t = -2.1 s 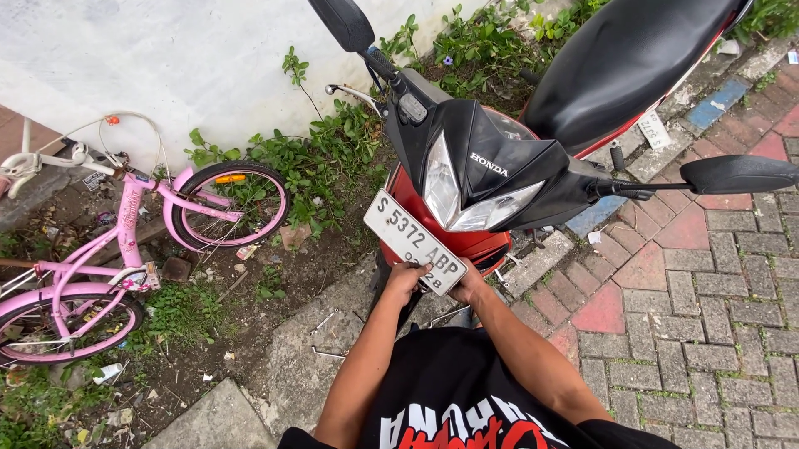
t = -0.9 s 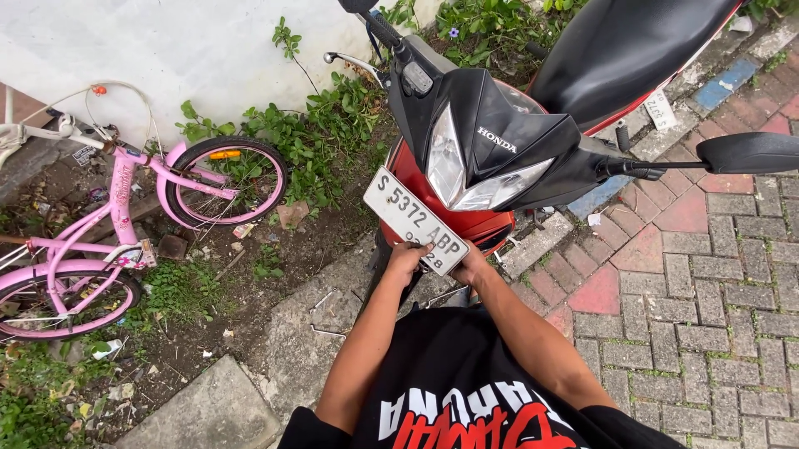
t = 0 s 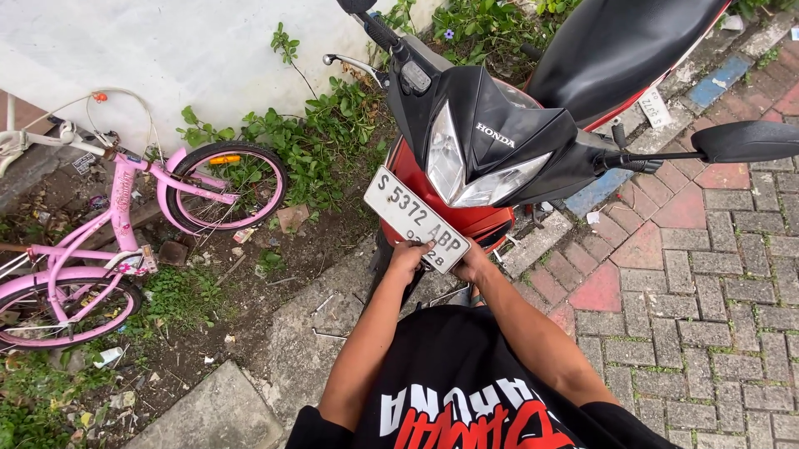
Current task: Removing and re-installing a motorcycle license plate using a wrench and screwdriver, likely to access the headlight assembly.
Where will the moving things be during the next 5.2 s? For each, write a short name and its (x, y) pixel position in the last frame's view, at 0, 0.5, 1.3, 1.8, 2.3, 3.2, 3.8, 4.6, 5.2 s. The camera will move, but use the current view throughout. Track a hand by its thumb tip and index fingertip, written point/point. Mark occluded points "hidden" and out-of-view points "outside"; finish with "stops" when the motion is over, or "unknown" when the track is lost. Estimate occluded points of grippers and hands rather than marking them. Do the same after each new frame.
left hand: (434, 241)/(426, 245) (435, 241)/(427, 244) (437, 241)/(430, 245) (438, 242)/(431, 246) (438, 242)/(428, 245) (442, 238)/(428, 240) (435, 241)/(414, 241) (415, 226)/(404, 225) (411, 241)/(401, 237)
right hand: (447, 237)/(438, 242) (447, 237)/(438, 241) (448, 237)/(440, 241) (452, 237)/(443, 242) (543, 207)/(529, 209) (552, 265)/(539, 270) (487, 256)/(478, 263) (450, 239)/(442, 245) (464, 260)/(452, 265)

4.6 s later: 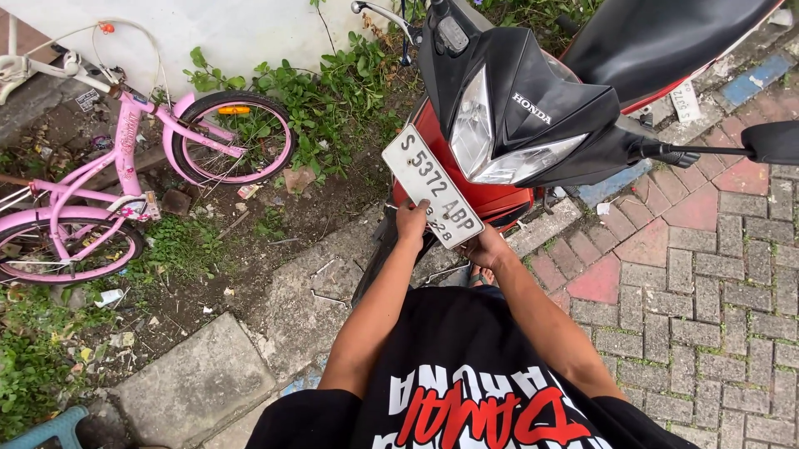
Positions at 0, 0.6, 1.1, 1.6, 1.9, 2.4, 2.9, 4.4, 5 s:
white license plate: (432, 187) (428, 198) (428, 200) (435, 224) stops
small silver wrench: hidden hidden hidden hidden hidden hidden hidden (285, 109) (313, 46)
small metal bolt: hidden hidden hidden hidden hidden hidden hidden (312, 138) (318, 85)
left hand: (432, 199)/(419, 198) (426, 214)/(415, 210) (419, 221)/(415, 220) (425, 315)/(426, 321) (424, 400)/(425, 399) (338, 400)/(348, 370) (205, 333)/(221, 312) (304, 132)/(310, 130) (313, 80)/(321, 81)
right hand: (465, 216)/(457, 222) (476, 239)/(463, 243) (482, 302)/(471, 300) (489, 368)/(480, 358) (447, 427)/(447, 416) (333, 413)/(344, 403) (203, 347)/(211, 343) (315, 144)/(315, 143) (319, 94)/(320, 95)

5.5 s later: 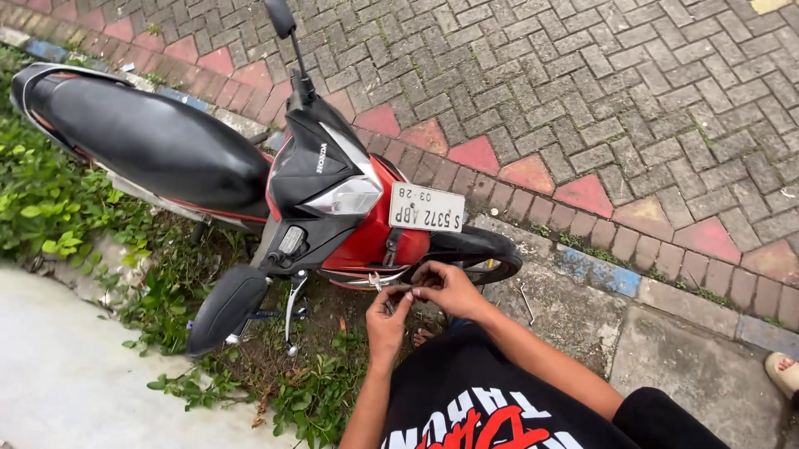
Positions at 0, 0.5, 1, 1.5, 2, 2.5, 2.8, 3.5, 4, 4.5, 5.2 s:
small silver wrench: (385, 302) (422, 261) (445, 256) (432, 257) (432, 252) (430, 253) stops
small metal bolt: (412, 289) (453, 257) (476, 254) (462, 253) (461, 246) (460, 248) stops
left hand: (411, 292)/(410, 285) (449, 258)/(447, 252) (472, 256)/(469, 251) (460, 256)/(458, 249) stops
right hand: (415, 288)/(414, 279) (460, 258)/(455, 249) (479, 257)/(477, 243) (469, 252)/(462, 240) (469, 249)/(464, 240) (464, 242)/(463, 244) (462, 250)/(459, 237) (469, 250)/(465, 242) (462, 250)/(459, 239) (465, 246)/(460, 246) (461, 254)/(456, 242)

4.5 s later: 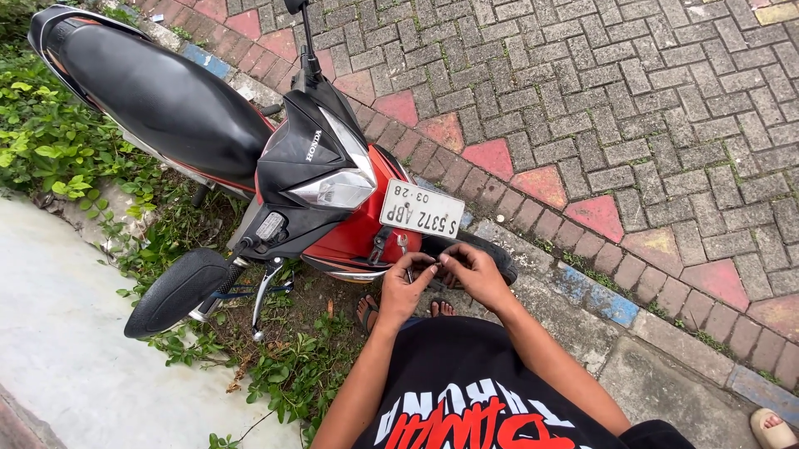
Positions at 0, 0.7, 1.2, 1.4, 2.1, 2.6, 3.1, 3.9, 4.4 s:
right hand: (443, 261)/(440, 260) (438, 269)/(435, 256) (443, 259)/(439, 252) (444, 262)/(442, 259) (441, 272)/(441, 257) (441, 269)/(441, 260) (443, 263)/(438, 265) (443, 268)/(439, 267) (442, 281)/(441, 273)

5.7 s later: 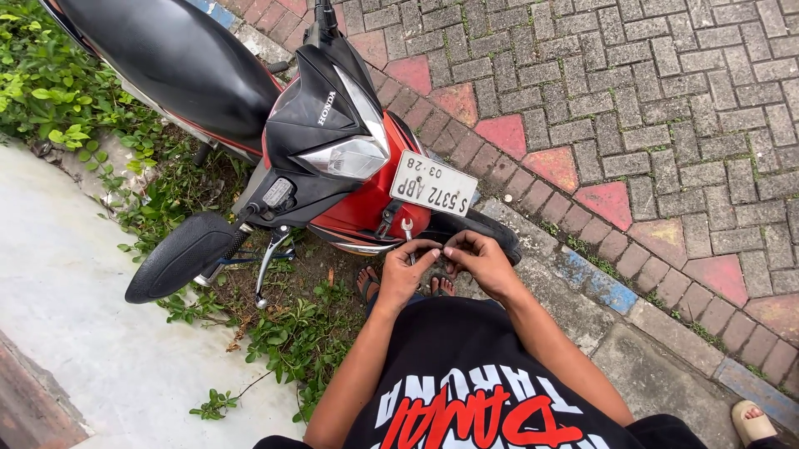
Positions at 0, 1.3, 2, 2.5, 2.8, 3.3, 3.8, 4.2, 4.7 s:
white license plate: (433, 183) (433, 183) (419, 202) (400, 202) (400, 203) (398, 201) stops
small silver wrench: (412, 252) (352, 312) (358, 301) (364, 297) (362, 295) (359, 278) (354, 266) (351, 262) hidden
left hand: (439, 251)/(440, 244) (357, 295)/(363, 292) (366, 284)/(371, 280) (363, 274)/(368, 271) (356, 274)/(359, 273) (364, 260)/(365, 258) (368, 249)/(370, 249) stops
right hand: (447, 251)/(444, 250) (424, 176)/(424, 171) (428, 180)/(430, 182) (423, 191)/(423, 207) (424, 191)/(424, 208) (426, 193)/(422, 209) (419, 207)/(419, 216) (415, 213)/(417, 217) (423, 228)/(421, 222)

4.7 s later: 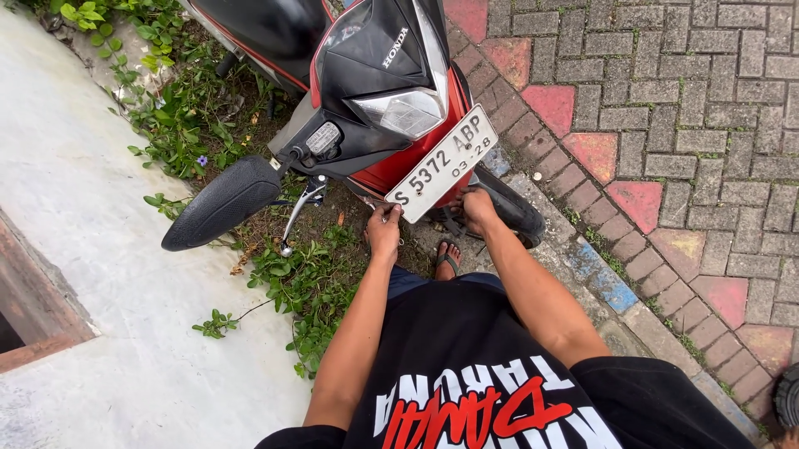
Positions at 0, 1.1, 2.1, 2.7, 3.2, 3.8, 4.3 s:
small silver wrench: hidden hidden (364, 224) (358, 222) (366, 226) (372, 238) (378, 247)
left hand: (398, 206)/(399, 208) (394, 206)/(396, 207) (388, 212)/(389, 211) (384, 223)/(385, 219) (392, 225)/(393, 220) (399, 225)/(400, 218) (396, 229)/(397, 234)
right hand: (460, 198)/(459, 190) (430, 209)/(427, 202) (422, 198)/(426, 192) (418, 193)/(422, 194) (417, 197)/(424, 193) (425, 206)/(428, 197) (407, 238)/(411, 234)

